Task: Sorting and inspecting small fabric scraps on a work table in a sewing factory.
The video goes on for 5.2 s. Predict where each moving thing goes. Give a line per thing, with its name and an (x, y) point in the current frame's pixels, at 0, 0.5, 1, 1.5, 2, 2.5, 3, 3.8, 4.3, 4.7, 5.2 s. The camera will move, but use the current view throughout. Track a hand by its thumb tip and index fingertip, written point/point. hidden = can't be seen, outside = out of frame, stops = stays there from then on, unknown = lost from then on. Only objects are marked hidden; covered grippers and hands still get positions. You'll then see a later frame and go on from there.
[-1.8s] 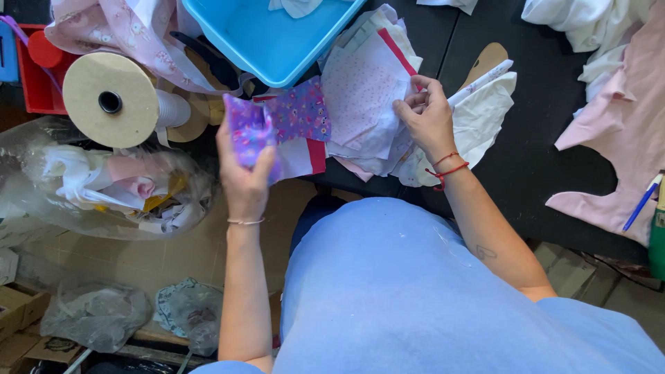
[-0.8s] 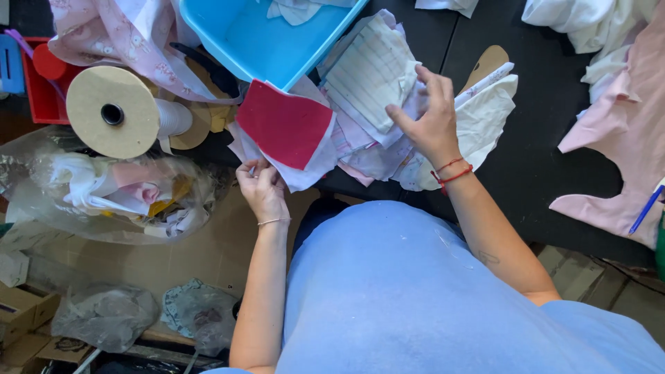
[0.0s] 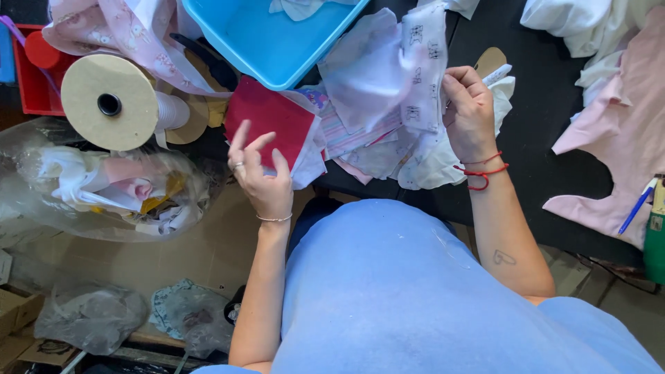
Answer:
white dog-print fabric bundle: (424, 71) (440, 77) (477, 81) (413, 89) (289, 153) (295, 156) (286, 150) (286, 150) hidden hidden hidden
pink patterned fabric scrap: (362, 73) (372, 66) (322, 84) (275, 126) (282, 105) (282, 105) (282, 105) hidden hidden hidden hidden
pale lilac fabric square: hidden hidden (353, 57) (353, 57) (353, 57) (353, 57) (357, 50) (285, 129) (284, 132) hidden hidden
bundle of mixed pastel scraps: (359, 137) (359, 137) (359, 137) (359, 137) (359, 137) (359, 137) (359, 137) (359, 137) (371, 95) (336, 115) (290, 132)
left hand: (270, 152)/(274, 139) (378, 115)/(379, 89) (269, 89)/(278, 74) (267, 147)/(256, 147) (253, 147)/(269, 140) (263, 149)/(283, 146) (255, 153)/(217, 136) (269, 150)/(225, 122) (364, 125)/(366, 93) (293, 127)/(285, 111) (309, 157)/(319, 145)
right hand: (448, 77)/(442, 77) (462, 70)/(448, 66) (495, 89)/(497, 71) (437, 97)/(438, 73) (327, 173)/(321, 149) (363, 106)/(356, 91) (366, 81)/(356, 73) (406, 102)/(407, 87) (399, 99)/(398, 89) (419, 113)/(425, 100) (405, 122)/(415, 120)

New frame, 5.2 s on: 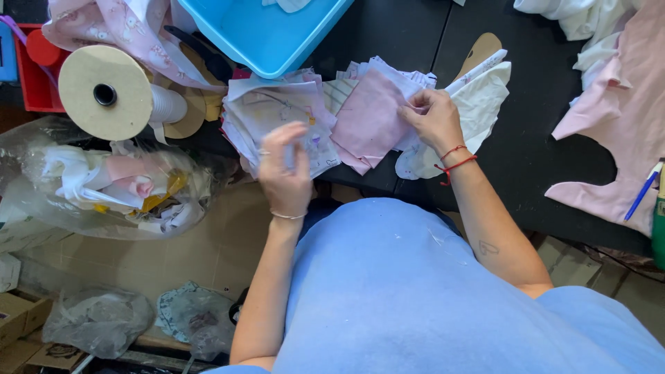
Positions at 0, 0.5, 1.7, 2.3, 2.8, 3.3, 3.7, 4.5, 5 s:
plain pink fabric square: (369, 117) (309, 115) (235, 114) stops
lilac striped fabric scrap: (400, 81) (390, 83) (346, 124) (305, 113) (304, 100) (304, 100) (304, 100) (304, 100) hidden
lilac striped fabric scrap: hidden hidden (367, 103) (367, 103) (367, 103) (323, 154) (264, 125) stops
stack of lilac striped scraps: hidden hidden hidden hidden hidden (387, 104) (381, 104) (366, 133) (320, 112)
left hand: (299, 142)/(307, 129) (289, 118)/(270, 96) (324, 171)/(307, 119) (269, 134)/(254, 121) (312, 134)/(306, 139) (298, 142)/(292, 134) (337, 136)/(340, 129) (354, 137)/(363, 134) (290, 138)/(261, 108)
right hand: (397, 109)/(407, 106) (425, 102)/(435, 86) (370, 132)/(370, 116) (327, 123)/(326, 93) (387, 113)/(386, 94) (425, 98)/(425, 85) (397, 108)/(411, 94) (380, 131)/(382, 124) (413, 102)/(419, 98)

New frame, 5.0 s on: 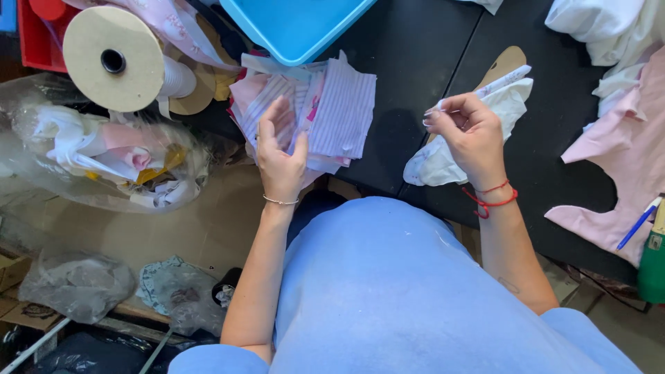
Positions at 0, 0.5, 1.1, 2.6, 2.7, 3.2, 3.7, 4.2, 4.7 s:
stack of lilac striped scraps: (339, 110) (324, 115) (290, 112) (356, 128) (355, 134) (279, 116) (284, 112) stops
left hand: (304, 132)/(279, 99) (261, 155)/(248, 136) (292, 155)/(285, 161) (318, 137)/(309, 125) (313, 131)/(288, 112) (251, 147)/(236, 140) (280, 139)/(270, 134) (299, 150)/(296, 139) (215, 268)/(212, 265)
right hand: (434, 112)/(441, 109) (331, 149)/(334, 151) (240, 153)/(223, 167) (364, 117)/(363, 113) (359, 120)/(362, 115) (306, 146)/(302, 124) outside (434, 63)/(425, 50) (274, 164)/(260, 156)

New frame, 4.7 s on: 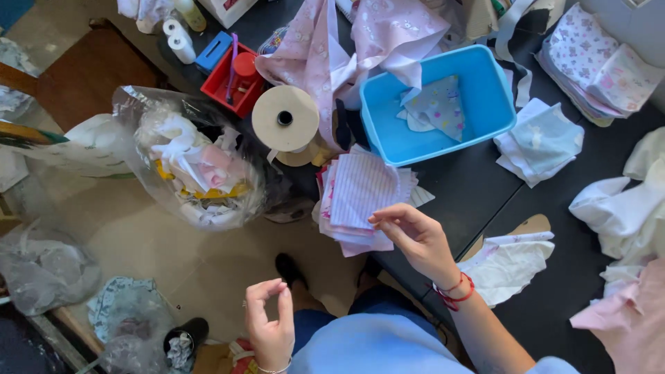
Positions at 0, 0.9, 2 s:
left hand: (282, 290)/(281, 287) outside outside
right hand: (383, 225)/(374, 216) outside outside

